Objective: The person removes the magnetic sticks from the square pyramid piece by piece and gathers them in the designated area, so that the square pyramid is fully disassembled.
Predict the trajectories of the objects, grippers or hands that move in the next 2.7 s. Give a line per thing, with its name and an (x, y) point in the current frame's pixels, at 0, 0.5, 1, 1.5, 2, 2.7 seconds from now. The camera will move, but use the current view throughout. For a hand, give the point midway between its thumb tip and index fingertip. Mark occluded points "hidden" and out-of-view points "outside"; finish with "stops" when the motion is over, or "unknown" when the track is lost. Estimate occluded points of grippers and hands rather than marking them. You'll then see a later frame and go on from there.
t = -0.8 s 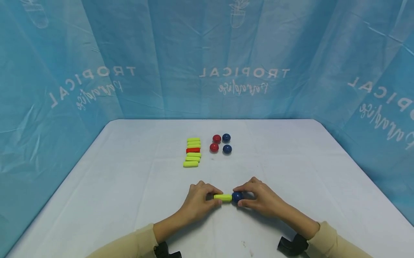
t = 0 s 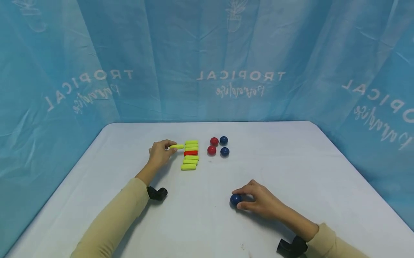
dark blue magnetic ball: (236, 200) (236, 200) (236, 201) (235, 200) (234, 191) (236, 145)
left hand: (173, 146) (172, 145) (170, 141) (193, 188) (199, 215) (199, 216)
right hand: (230, 199) (230, 199) (230, 199) (229, 199) (228, 189) (231, 144)

